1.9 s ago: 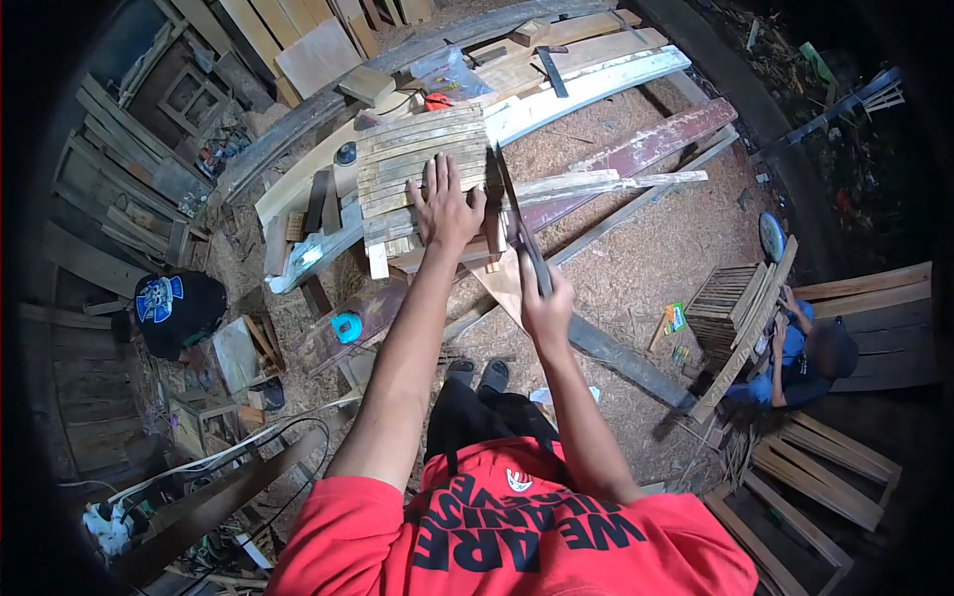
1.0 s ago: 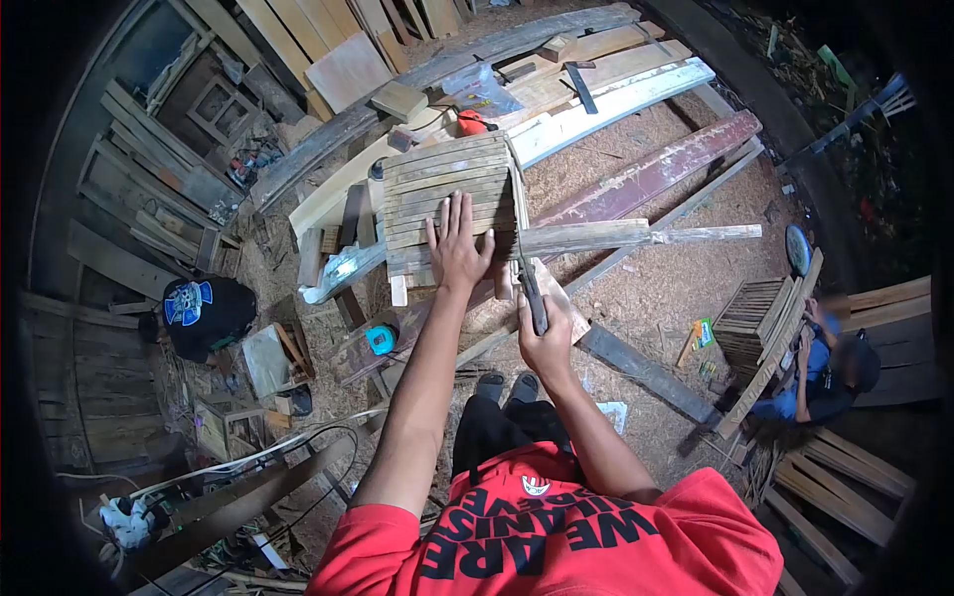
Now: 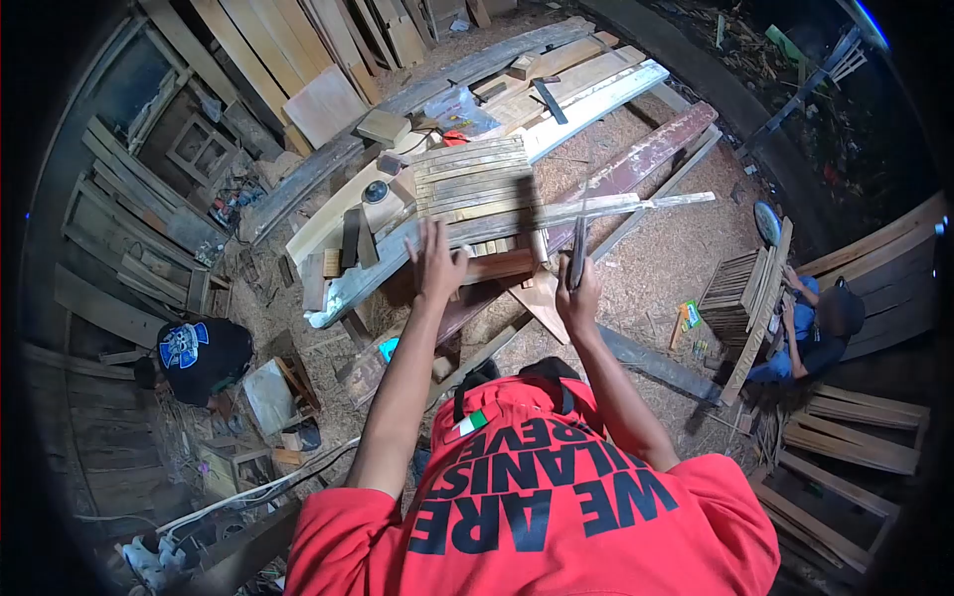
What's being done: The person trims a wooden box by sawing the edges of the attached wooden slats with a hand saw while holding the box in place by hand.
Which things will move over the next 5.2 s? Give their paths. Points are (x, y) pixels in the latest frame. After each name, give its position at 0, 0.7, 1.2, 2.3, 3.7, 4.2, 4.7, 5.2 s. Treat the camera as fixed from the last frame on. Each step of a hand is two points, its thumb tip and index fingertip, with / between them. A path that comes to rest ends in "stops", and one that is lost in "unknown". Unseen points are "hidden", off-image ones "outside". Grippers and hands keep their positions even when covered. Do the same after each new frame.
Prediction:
hand saw: (580, 238) (575, 193) (506, 199) (503, 184) (503, 226) (505, 226) (520, 239) (506, 234)
slatted wooden box: (480, 204) (483, 205) (415, 250) (414, 218) (411, 224) stops
left hand: (463, 248)/(438, 216) (449, 230)/(443, 247) (400, 305)/(400, 321) (397, 261)/(396, 268) (464, 225)/(438, 207) (455, 210)/(434, 192) stops
right hand: (560, 261)/(569, 266) (533, 231)/(552, 228) (491, 258)/(497, 244) (479, 237)/(484, 222) (519, 255)/(533, 275) (522, 254)/(532, 274) (535, 264)/(540, 279) (527, 269)/(528, 274)

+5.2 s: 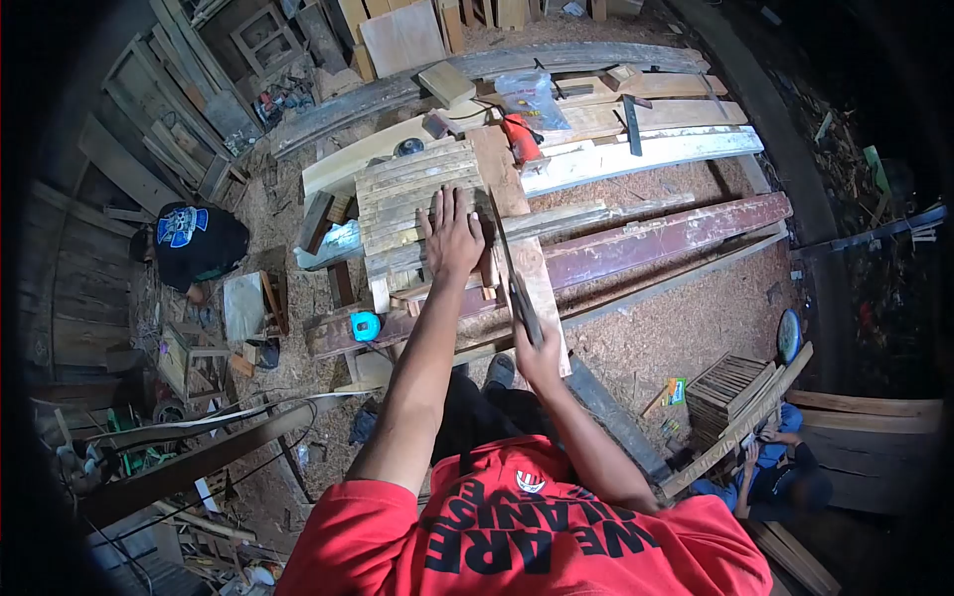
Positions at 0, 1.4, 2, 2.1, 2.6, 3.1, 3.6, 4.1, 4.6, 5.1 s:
hand saw: (513, 274) (501, 252) (519, 308) (511, 261) (502, 235) (510, 245) (510, 261) (514, 291) (522, 285) (506, 254)
right hand: (519, 323)/(518, 328) (500, 302)/(502, 313) (521, 356)/(519, 368) (515, 310)/(516, 322) (506, 277)/(507, 288) (514, 288)/(515, 305) (512, 311)/(512, 317) (515, 342)/(514, 352) (522, 337)/(520, 349) (508, 303)/(508, 312)

